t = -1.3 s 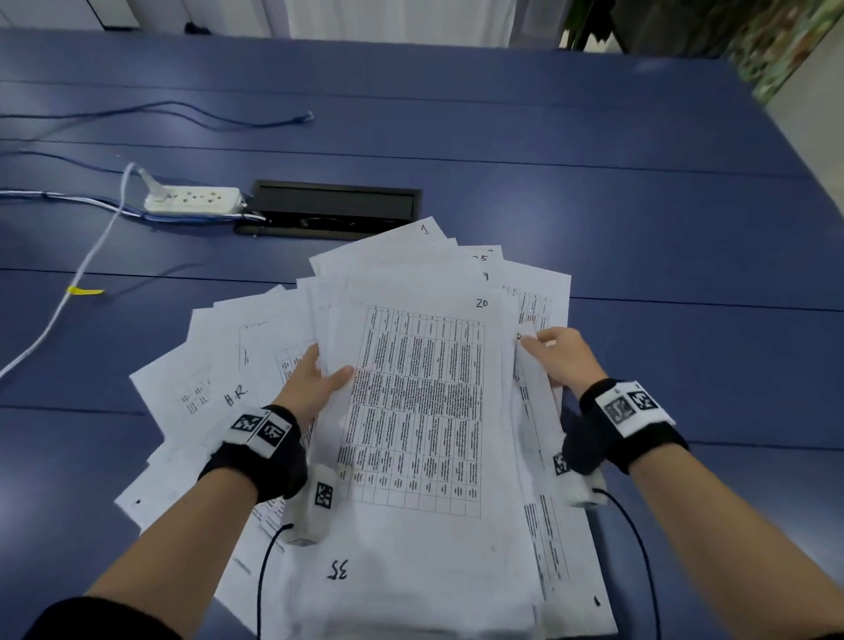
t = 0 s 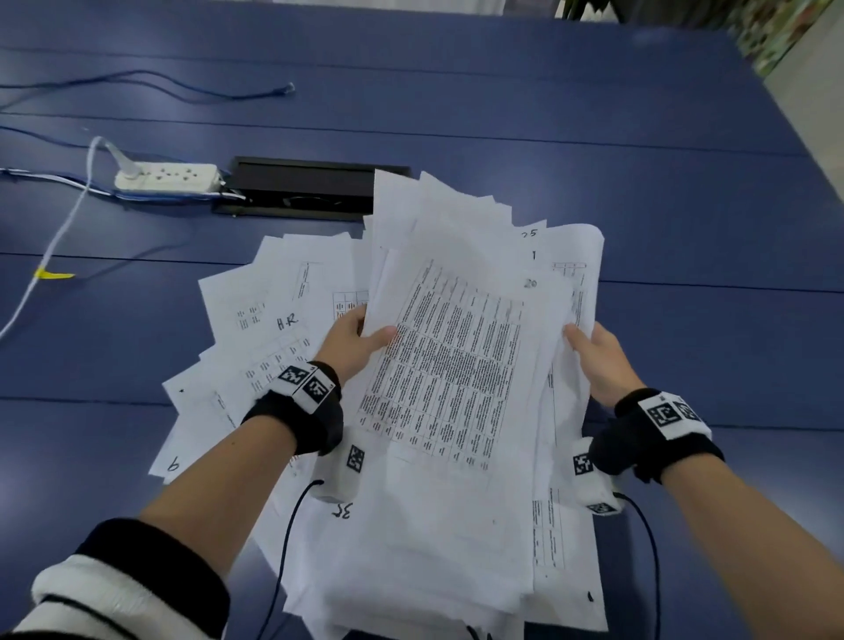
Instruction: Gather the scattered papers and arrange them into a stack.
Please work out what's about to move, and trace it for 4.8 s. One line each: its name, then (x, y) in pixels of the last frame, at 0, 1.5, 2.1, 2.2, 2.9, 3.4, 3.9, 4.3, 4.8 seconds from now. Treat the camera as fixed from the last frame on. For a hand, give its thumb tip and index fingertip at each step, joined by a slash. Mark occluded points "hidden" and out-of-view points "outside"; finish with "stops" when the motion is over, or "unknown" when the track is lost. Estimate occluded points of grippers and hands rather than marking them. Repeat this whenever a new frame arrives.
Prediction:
stack of white printed papers: (446, 402) (412, 415) (424, 418) (424, 417) (420, 400) (410, 405) (392, 421) (390, 418) (392, 407)
left hand: (395, 327)/(389, 313) (293, 356)/(268, 338) (285, 379)/(243, 350) (285, 374)/(238, 352) (309, 310)/(312, 325) (293, 323)/(300, 333) (293, 349)/(311, 369) (323, 345)/(312, 345) (324, 358)/(324, 347)
right hand: (566, 321)/(557, 314) (535, 338)/(532, 322) (511, 356)/(524, 340) (500, 356)/(513, 340) (494, 342)/(503, 323) (502, 338)/(520, 311) (444, 363)/(461, 344) (454, 349)/(472, 324) (461, 349)/(463, 334)

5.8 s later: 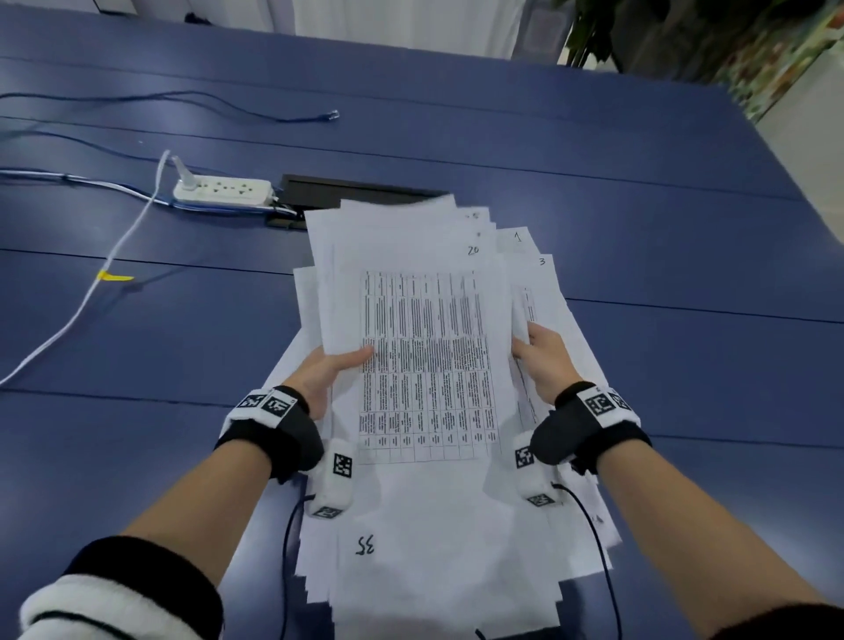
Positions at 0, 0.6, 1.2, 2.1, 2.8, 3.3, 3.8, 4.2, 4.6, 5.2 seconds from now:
stack of white printed papers: (429, 406) (441, 419) (439, 417) (442, 405) (461, 408) (458, 406) (461, 392) (463, 390) (462, 397) (456, 398)
left hand: (384, 344)/(371, 335) (390, 354)/(381, 362) (371, 363)/(376, 356) (371, 427)/(369, 395) (381, 451)/(366, 391) (380, 596)/(389, 425) (393, 502)/(394, 420) (399, 460)/(383, 395) (386, 393)/(375, 370) (407, 367)/(385, 357)
right hand: (504, 336)/(499, 333) (512, 364)/(512, 361) (483, 343)/(507, 347) (501, 348)/(502, 332) (530, 414)/(543, 383) (532, 414)/(542, 377) (528, 407)/(530, 358) (535, 377)/(535, 349) (523, 383)/(532, 363) (515, 372)/(530, 349)

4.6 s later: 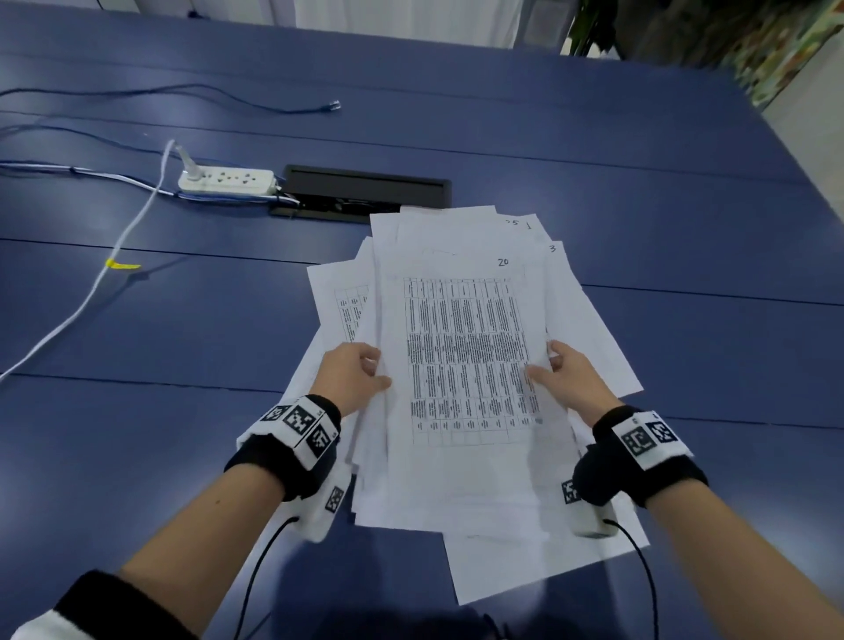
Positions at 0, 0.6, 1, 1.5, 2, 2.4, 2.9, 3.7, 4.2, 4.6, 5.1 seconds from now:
stack of white printed papers: (464, 380) (459, 381) (450, 377) (455, 381) (452, 384) (436, 382) (446, 385) (462, 378) (437, 387) (455, 382) (438, 381)
left hand: (389, 375)/(378, 353) (410, 350)/(388, 341) (388, 357)/(373, 320) (404, 343)/(379, 303) (403, 354)/(379, 339) (371, 348)/(362, 327) (395, 340)/(371, 319) (418, 329)/(387, 303) (376, 347)/(361, 333) (403, 334)/(385, 316) (383, 330)/(374, 313)
right hand: (526, 365)/(534, 347) (518, 355)/(533, 333) (517, 338)/(511, 332) (509, 334)/(520, 323) (504, 356)/(503, 334) (480, 348)/(493, 324) (497, 354)/(510, 338) (516, 354)/(535, 313) (544, 338)/(561, 322) (543, 345)/(551, 334) (531, 325)/(547, 309)

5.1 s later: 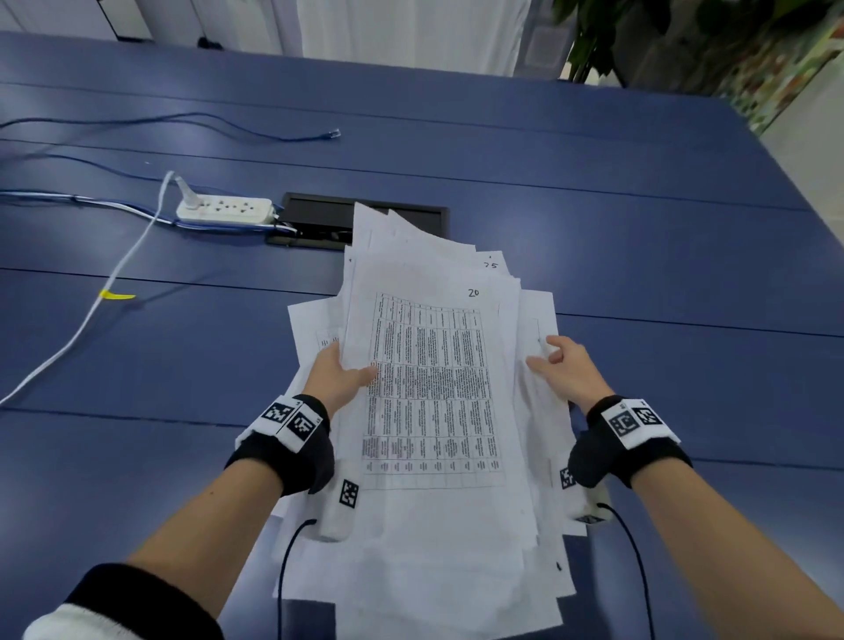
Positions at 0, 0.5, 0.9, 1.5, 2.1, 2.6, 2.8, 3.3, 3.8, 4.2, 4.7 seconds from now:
stack of white printed papers: (433, 416) (428, 416) (445, 429) (464, 425) (480, 411) (478, 418) (484, 419) (465, 419) (469, 424) (474, 418) (451, 432)
left hand: (376, 365)/(367, 346) (365, 367)/(354, 344) (399, 371)/(391, 350) (378, 375)/(381, 379) (372, 389)/(337, 354) (378, 392)/(366, 378) (361, 332)/(355, 351) (360, 367)/(353, 400) (386, 386)/(373, 374) (372, 345)/(374, 348) (397, 391)/(381, 359)
right hand: (528, 358)/(544, 341) (532, 372)/(527, 386) (505, 379)/(503, 377) (528, 392)/(530, 371) (549, 393)/(552, 372) (545, 399)/(545, 376) (549, 400)/(547, 377) (529, 396)/(530, 376) (533, 405)/(532, 385) (541, 403)/(540, 379) (521, 371)/(536, 394)

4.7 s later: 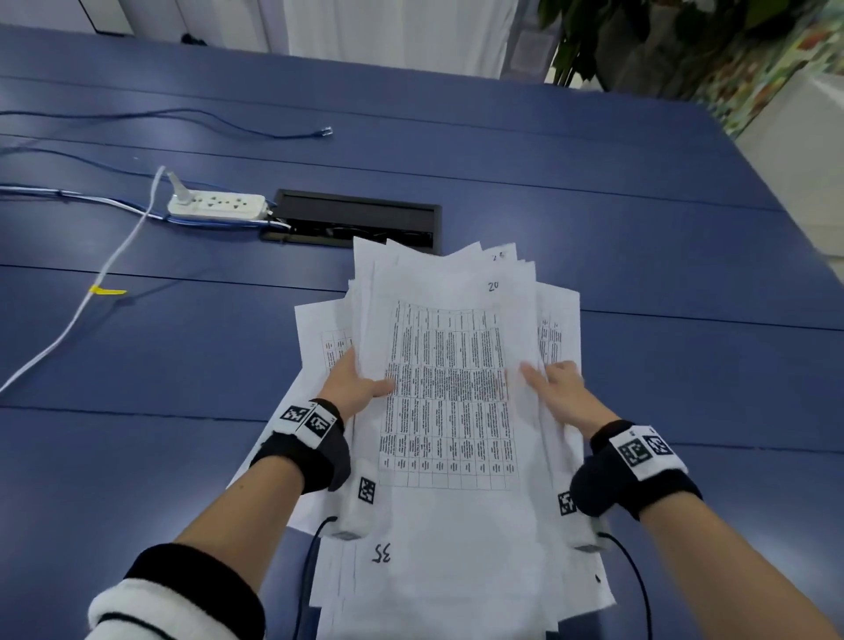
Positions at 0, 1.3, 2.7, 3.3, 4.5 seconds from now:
stack of white printed papers: (448, 422) (436, 419) (482, 389) (464, 390) (449, 413)
left hand: (395, 383)/(378, 352) (380, 373)/(368, 345) (316, 334)/(321, 315) (351, 323)/(353, 324) (347, 359)/(355, 345)
right hand: (515, 362)/(530, 385) (500, 359)/(496, 343) (557, 363)/(554, 349) (523, 357)/(516, 341) (505, 371)/(503, 352)

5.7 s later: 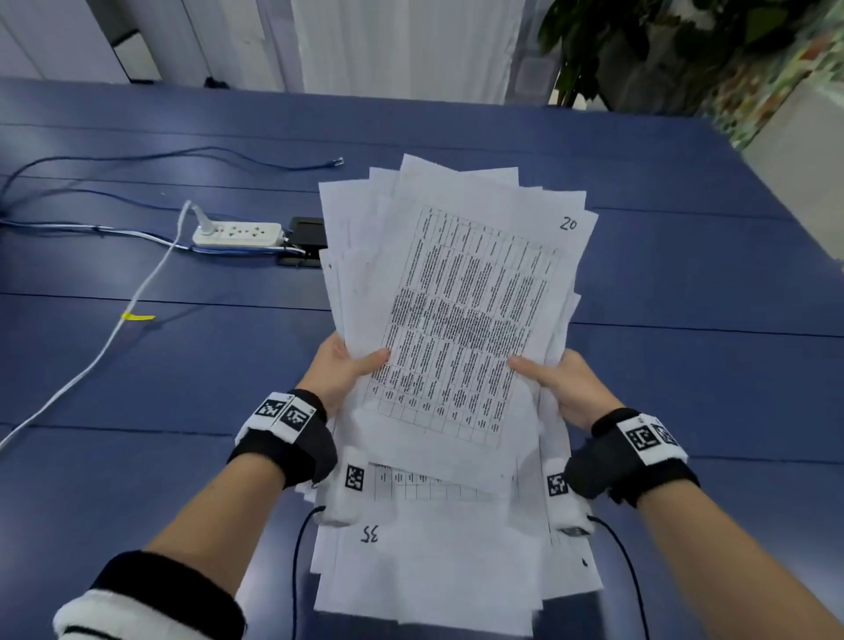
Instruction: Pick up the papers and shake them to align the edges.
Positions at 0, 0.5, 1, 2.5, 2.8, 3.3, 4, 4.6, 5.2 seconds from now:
stack of white printed papers: (451, 376) (472, 130) (461, 183) (481, 218) (475, 241) (477, 241) (481, 234) (485, 222) (476, 235)
left hand: (386, 353)/(380, 331) (374, 194)/(350, 174) (393, 230)/(346, 187) (408, 217)/(365, 184) (414, 261)/(370, 225) (416, 234)/(344, 174) (413, 226)/(360, 191) (420, 177)/(377, 131) (419, 200)/(372, 162)
right hand: (510, 360)/(507, 345) (546, 195)/(560, 164) (529, 244)/(544, 211) (540, 236)/(559, 200) (530, 285)/(548, 245) (530, 246)/(599, 193) (539, 234)/(605, 192) (544, 210)/(599, 156) (543, 222)/(579, 179)

